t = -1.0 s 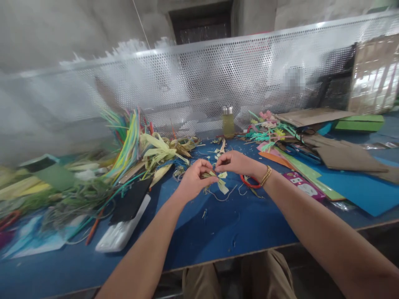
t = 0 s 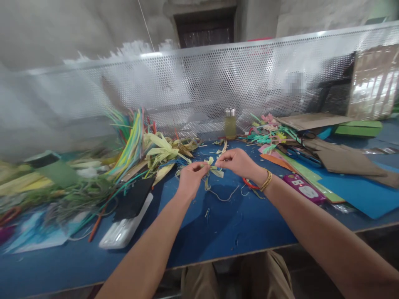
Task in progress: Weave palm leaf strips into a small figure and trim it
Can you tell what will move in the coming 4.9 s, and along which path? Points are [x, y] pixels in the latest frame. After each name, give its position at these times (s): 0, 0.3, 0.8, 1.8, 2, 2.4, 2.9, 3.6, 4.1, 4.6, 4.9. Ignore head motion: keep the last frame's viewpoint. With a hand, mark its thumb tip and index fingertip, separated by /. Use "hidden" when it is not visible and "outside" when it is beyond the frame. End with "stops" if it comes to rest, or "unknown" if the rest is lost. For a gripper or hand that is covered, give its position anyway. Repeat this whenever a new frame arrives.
woven palm leaf figure: [212, 169] [209, 168] [212, 171] [214, 174] [214, 175] [215, 176] [213, 180] [217, 180] stops
left hand: [212, 166]/[209, 166] [211, 167]/[208, 167] [206, 167]/[210, 172] [210, 169]/[206, 174] [211, 171]/[207, 175] [214, 172]/[211, 172] [216, 177]/[213, 175] [218, 175]/[214, 175] [217, 175]/[213, 175] [217, 176]/[210, 175] [216, 175]/[208, 175]
right hand: [216, 165]/[217, 167] [211, 169]/[211, 172] [216, 171]/[218, 171] [216, 173]/[218, 174] [216, 174]/[218, 176] [216, 173]/[217, 175] [215, 174]/[216, 177] [219, 162]/[219, 158] [217, 170]/[215, 171] [218, 171]/[218, 172] [218, 172]/[218, 173]

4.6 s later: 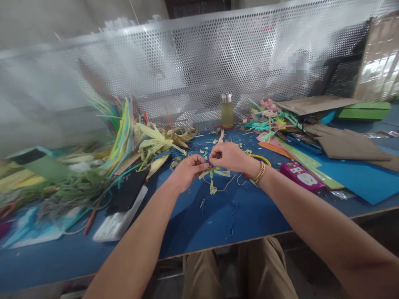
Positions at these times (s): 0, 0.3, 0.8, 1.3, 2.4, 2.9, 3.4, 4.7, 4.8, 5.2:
left hand: [211, 166]/[204, 165] [210, 166]/[202, 166] [210, 168]/[204, 163] [213, 174]/[209, 166] [207, 162]/[201, 154] [207, 159]/[202, 150] stops
right hand: [213, 161]/[213, 162] [213, 162]/[213, 163] [213, 163]/[209, 161] [213, 155]/[210, 153] [210, 162]/[210, 164] [211, 158]/[209, 158] stops

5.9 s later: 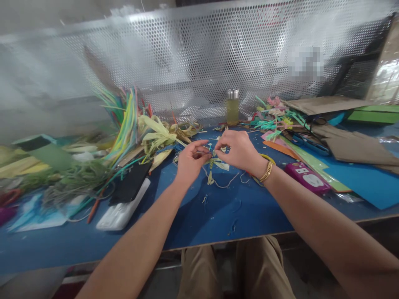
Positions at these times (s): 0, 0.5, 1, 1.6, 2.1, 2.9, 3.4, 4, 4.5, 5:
woven palm leaf figure: [212, 164] [211, 163] [211, 164] [215, 164] [219, 168] [218, 168] [218, 171] stops
left hand: [212, 156]/[208, 143] [212, 155]/[207, 142] [211, 155]/[206, 143] [215, 163]/[210, 158] [217, 167]/[211, 163] [216, 169]/[210, 169] [212, 169]/[209, 166] [218, 171]/[215, 168] [218, 166]/[214, 166] [204, 152]/[201, 154]
right hand: [218, 150]/[217, 152] [215, 152]/[214, 156] [218, 152]/[218, 155] [223, 160]/[221, 162] [226, 161]/[227, 162] [223, 163]/[220, 163] stops

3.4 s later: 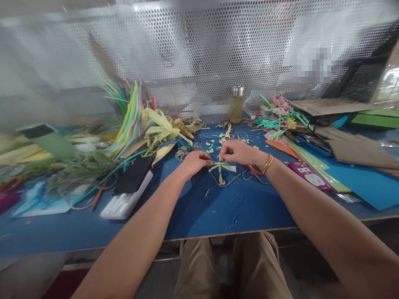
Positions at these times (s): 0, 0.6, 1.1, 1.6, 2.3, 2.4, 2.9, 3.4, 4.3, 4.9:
left hand: [215, 164]/[212, 161] [220, 166]/[218, 163] [221, 161]/[217, 161] [208, 147]/[205, 149] [218, 156]/[210, 166] [220, 157]/[214, 161] [218, 149]/[212, 155] [214, 151]/[207, 155] [206, 145]/[203, 155] [218, 150]/[213, 153]

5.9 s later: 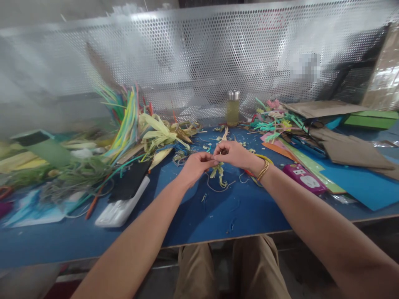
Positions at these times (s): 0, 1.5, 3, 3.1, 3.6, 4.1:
left hand: [221, 163]/[216, 162] [218, 162]/[211, 157] [213, 161]/[214, 160] [213, 160]/[215, 161] [210, 159]/[211, 159] [214, 162]/[213, 161]
right hand: [216, 158]/[215, 157] [217, 158]/[221, 162] [217, 159]/[222, 163] [216, 160]/[223, 162] stops

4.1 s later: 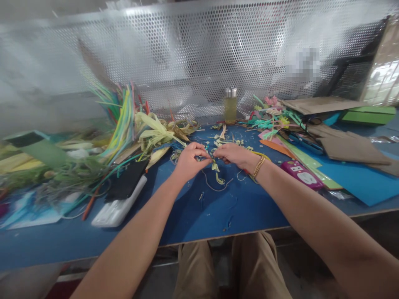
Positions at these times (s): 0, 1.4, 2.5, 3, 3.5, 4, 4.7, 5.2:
woven palm leaf figure: [214, 165] [211, 166] [214, 166] [210, 165] [206, 163] [207, 164] [212, 168] [215, 165]
left hand: [211, 160]/[210, 159] [210, 159]/[210, 159] [210, 156]/[208, 155] [210, 155]/[207, 156] [208, 153]/[205, 156] [209, 154]/[207, 154] [218, 161]/[215, 161] [220, 168]/[215, 159]
right hand: [214, 157]/[220, 157] [214, 158]/[220, 159] [213, 157]/[220, 158] [212, 156]/[220, 157] [215, 158]/[220, 158] [215, 157]/[220, 158] [213, 147]/[210, 148] [222, 139]/[221, 128]

